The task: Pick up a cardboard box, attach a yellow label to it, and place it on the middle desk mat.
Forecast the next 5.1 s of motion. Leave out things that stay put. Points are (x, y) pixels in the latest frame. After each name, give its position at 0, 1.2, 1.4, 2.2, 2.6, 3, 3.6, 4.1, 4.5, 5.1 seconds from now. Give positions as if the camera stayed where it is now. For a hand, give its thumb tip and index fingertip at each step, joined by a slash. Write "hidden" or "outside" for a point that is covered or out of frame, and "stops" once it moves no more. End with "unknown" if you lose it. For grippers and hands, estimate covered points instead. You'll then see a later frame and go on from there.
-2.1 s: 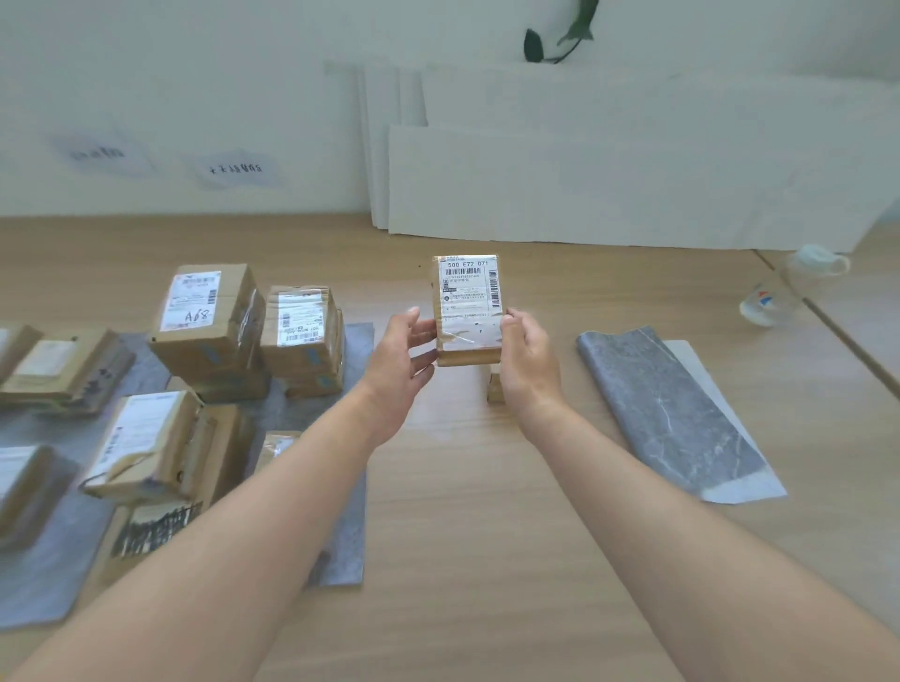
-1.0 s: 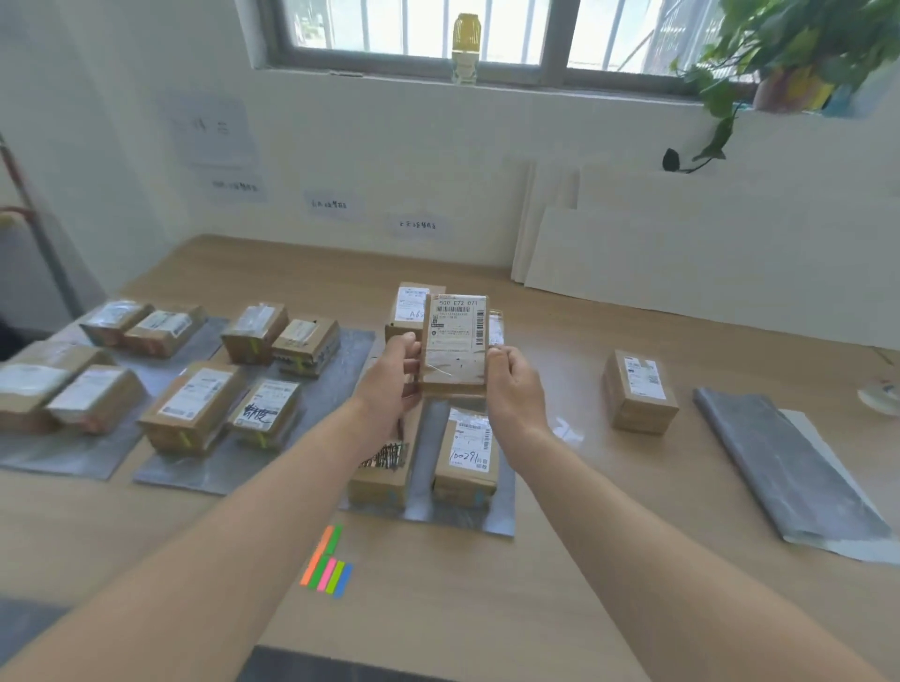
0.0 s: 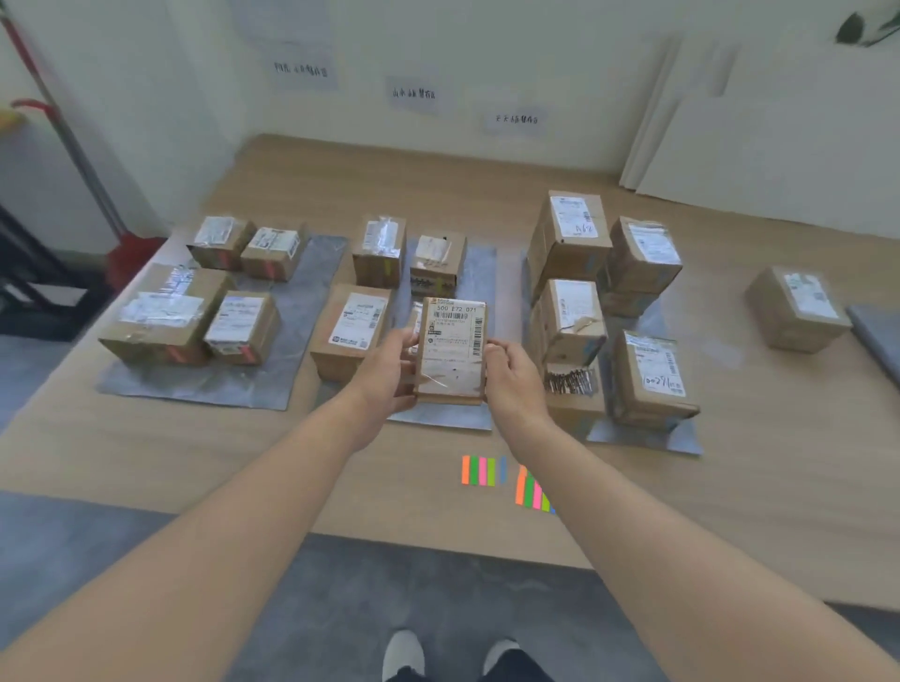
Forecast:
small cardboard box with white shipping label: (453, 350) (387, 453) stops
blue sticky label: (502, 471) (502, 471) (502, 471) (502, 471) (502, 471) (502, 468) (489, 463) (476, 458) (465, 453) (396, 507)
left hand: (411, 332)/(433, 343) (350, 436)/(364, 446) (339, 415)/(349, 422) (458, 429)/(474, 443) (475, 444)/(494, 457) (486, 468)/(495, 471) (480, 472)/(490, 469) (480, 449)/(483, 458) (467, 458)/(467, 461) (392, 501)/(393, 504)
right hand: (489, 345)/(477, 345) (411, 454)/(409, 448) (434, 458)/(438, 451) (514, 489)/(507, 468) (500, 484)/(503, 473) (502, 479)/(505, 471) (509, 460)/(507, 461) (505, 449)/(501, 439) (477, 473)/(473, 459) (447, 502)/(428, 480)

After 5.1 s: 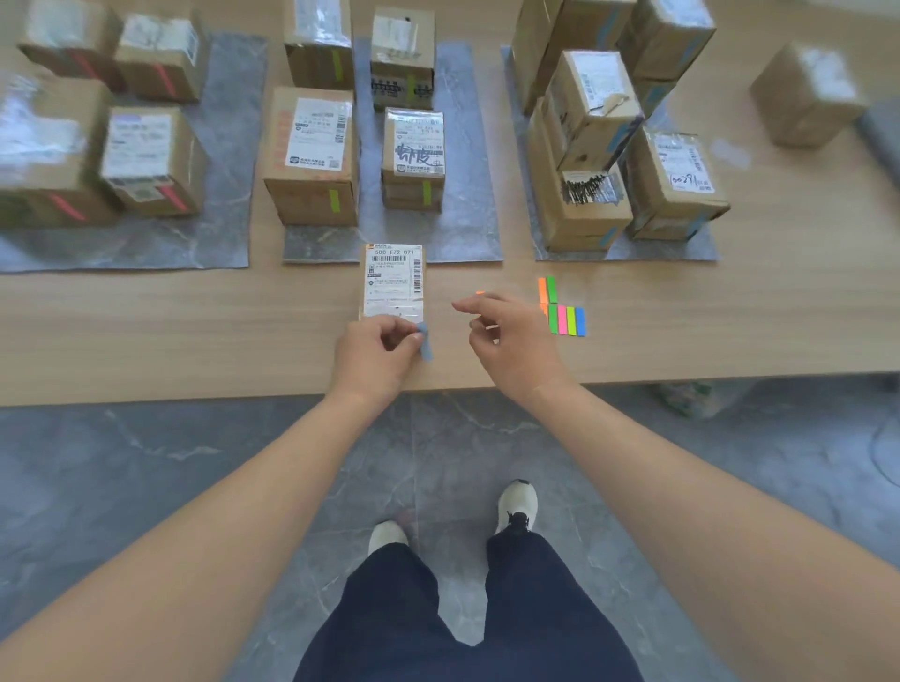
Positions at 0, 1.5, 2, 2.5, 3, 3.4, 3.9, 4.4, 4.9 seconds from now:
small cardboard box with white shipping label: (394, 288) (394, 288) (404, 269) (522, 142) (787, 93) (824, 97) (767, 118) (720, 138) (713, 142)
blue sticky label: (425, 342) (408, 337) (421, 319) (559, 216) (850, 165) (875, 152) (792, 163) (746, 172) (733, 178)
left hand: (418, 335)/(420, 339) (334, 303)/(356, 295) (340, 262)/(382, 268) (449, 79)/(509, 122) (812, 9)/(815, 76) (866, 18)/(878, 66) (782, 51)/(784, 86) (732, 102)/(762, 108) (778, 25)/(737, 57)
right hand: (484, 326)/(458, 306) (414, 335)/(413, 324) (435, 267)/(414, 271) (596, 116)/(633, 168) outside/(841, 112) outside/(882, 101) (839, 110)/(806, 136) (770, 131)/(758, 145) (828, 48)/(796, 64)

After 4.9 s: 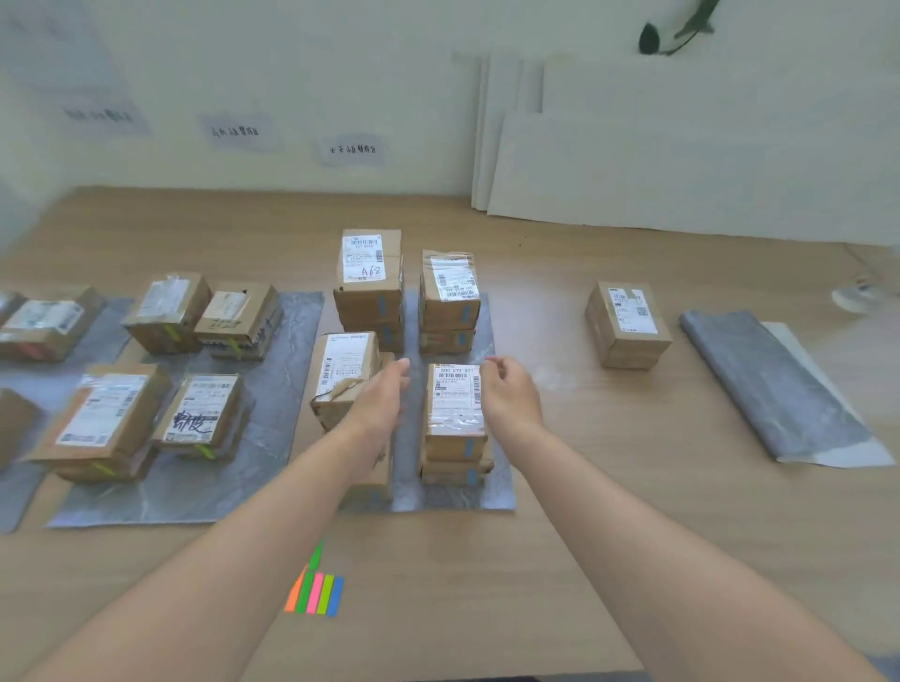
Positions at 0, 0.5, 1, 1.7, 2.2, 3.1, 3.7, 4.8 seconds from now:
cardboard box with torn QR code label: (627, 325) (627, 325) (627, 325) (627, 325) (627, 325) (630, 322) (622, 277) (477, 359)
left hand: (407, 361)/(413, 367) (359, 307)/(383, 310) (468, 307)/(485, 318) (629, 308)/(628, 315) (638, 312)/(630, 320) (624, 302)/(632, 318) (593, 256)/(612, 272) (344, 398)/(414, 420)
right hand: (489, 361)/(481, 364) (466, 312)/(456, 312) (551, 334)/(538, 326) (692, 344)/(677, 335) (687, 335)/(680, 329) (675, 325)/(676, 337) (695, 280)/(690, 297) (586, 430)/(571, 446)

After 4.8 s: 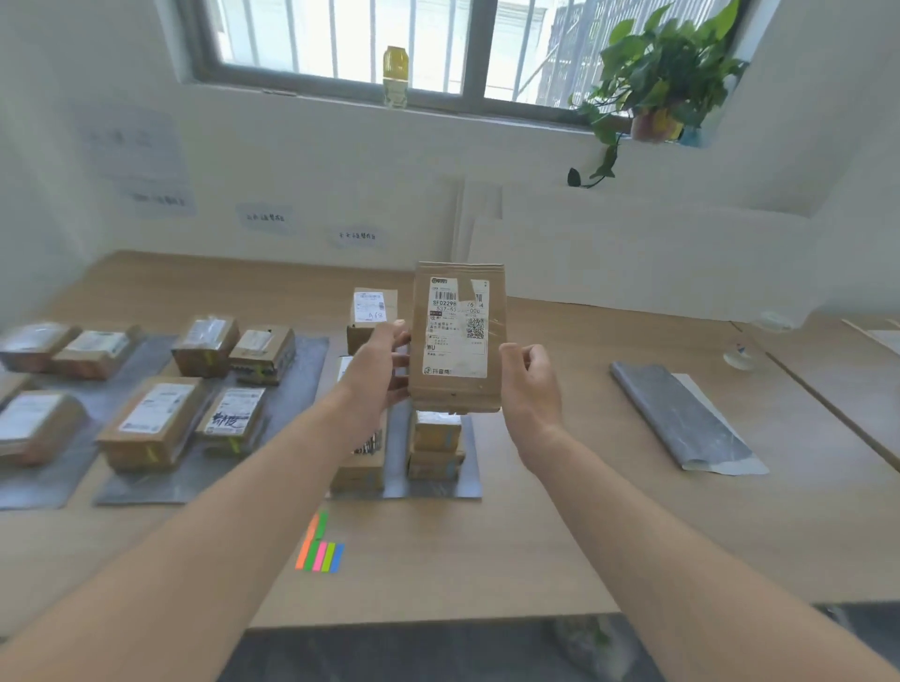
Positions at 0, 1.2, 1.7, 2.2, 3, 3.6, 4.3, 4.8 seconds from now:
cardboard box with torn QR code label: (457, 337) (103, 466) (104, 527) (124, 534) stops
left hand: (400, 323)/(429, 341) outside/(29, 471) (22, 527)/(40, 534) (41, 543)/(68, 544) (171, 475)/(195, 476) (229, 506)/(255, 518) (241, 565)/(264, 550) (240, 562)/(269, 545)
right hand: (509, 346)/(504, 364) (108, 484)/(59, 494) (109, 537)/(75, 538) (115, 559)/(122, 531) (266, 545)/(266, 529) (272, 560)/(274, 544) (278, 542)/(276, 539) (278, 558)/(269, 547)

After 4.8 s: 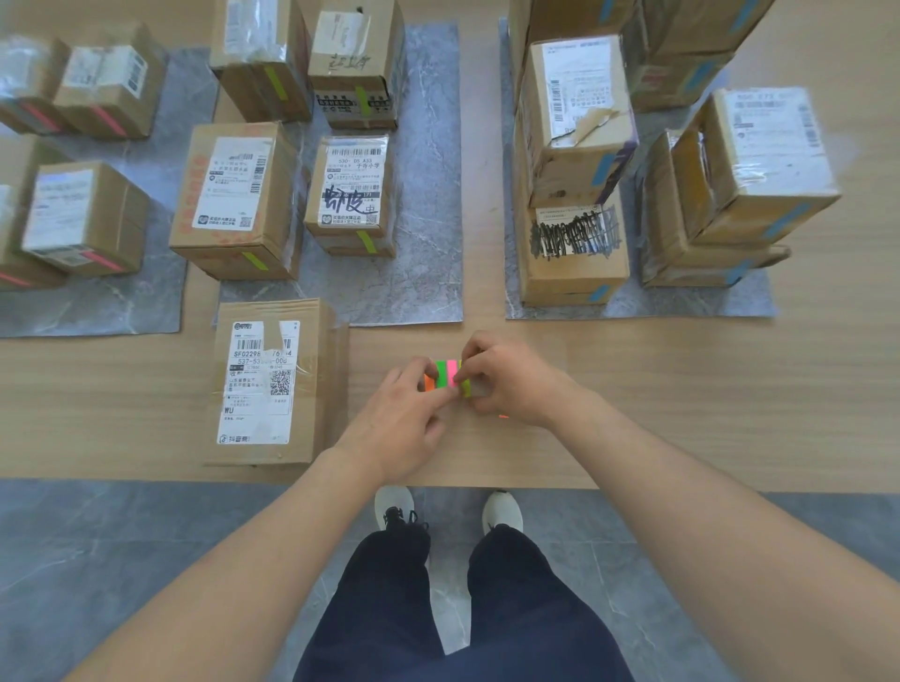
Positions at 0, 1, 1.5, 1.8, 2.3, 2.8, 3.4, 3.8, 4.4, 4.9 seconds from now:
cardboard box with torn QR code label: (271, 382) (271, 382) (271, 382) (271, 382) (271, 382) (271, 382) (271, 382) (257, 398) (137, 335) (70, 199)
yellow sticky label: (465, 387) (435, 354) (293, 451) (245, 511) (287, 495) (288, 486) (285, 481) (267, 499) (131, 499) (64, 349)
left hand: (434, 414)/(462, 387) (433, 355)/(434, 364) (291, 438)/(294, 447) (244, 488)/(246, 500) (283, 475)/(292, 486) (280, 478)/(291, 488) (169, 447)/(197, 420) (156, 449)/(190, 440) outside outside
right hand: (475, 401)/(459, 384) (454, 373)/(452, 367) (374, 426)/(364, 398) (296, 487)/(269, 440) (295, 473)/(284, 457) (294, 460)/(295, 461) (267, 484)/(278, 454) (278, 426)/(255, 429) (121, 377)/(128, 365) (58, 189)/(22, 223)

